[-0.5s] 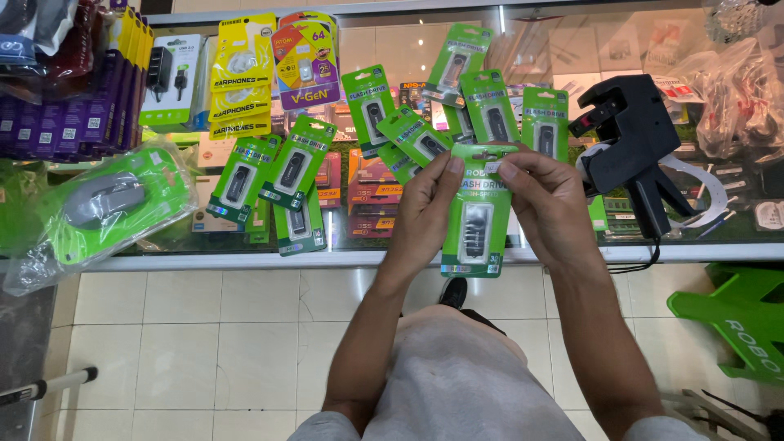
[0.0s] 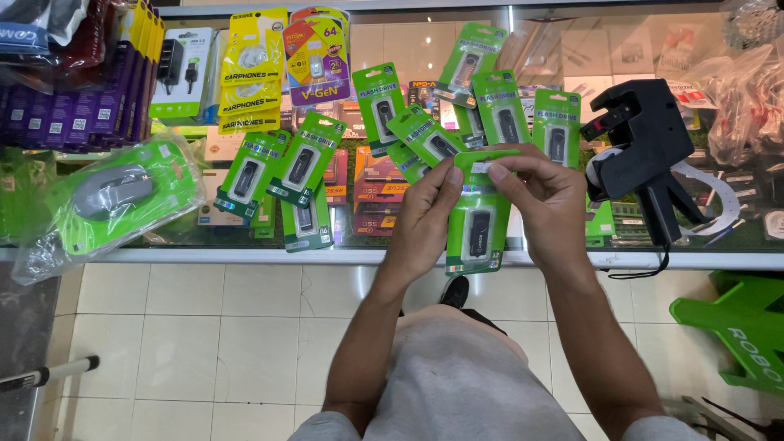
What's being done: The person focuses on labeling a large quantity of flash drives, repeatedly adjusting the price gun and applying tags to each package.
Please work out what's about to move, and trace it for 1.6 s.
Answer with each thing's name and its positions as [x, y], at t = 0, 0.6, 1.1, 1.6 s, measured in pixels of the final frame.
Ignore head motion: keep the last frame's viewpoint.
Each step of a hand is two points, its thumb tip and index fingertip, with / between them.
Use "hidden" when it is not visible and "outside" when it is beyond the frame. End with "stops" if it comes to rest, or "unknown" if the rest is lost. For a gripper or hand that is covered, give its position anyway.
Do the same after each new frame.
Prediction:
green flash drive package: [478, 213] [389, 203] stops
left hand: [452, 170]/[479, 152] [366, 167]/[347, 143] [470, 179]/[478, 154] [475, 180]/[477, 161]
right hand: [492, 168]/[487, 164] [475, 171]/[475, 166] [476, 179]/[480, 171] [483, 176]/[491, 161]

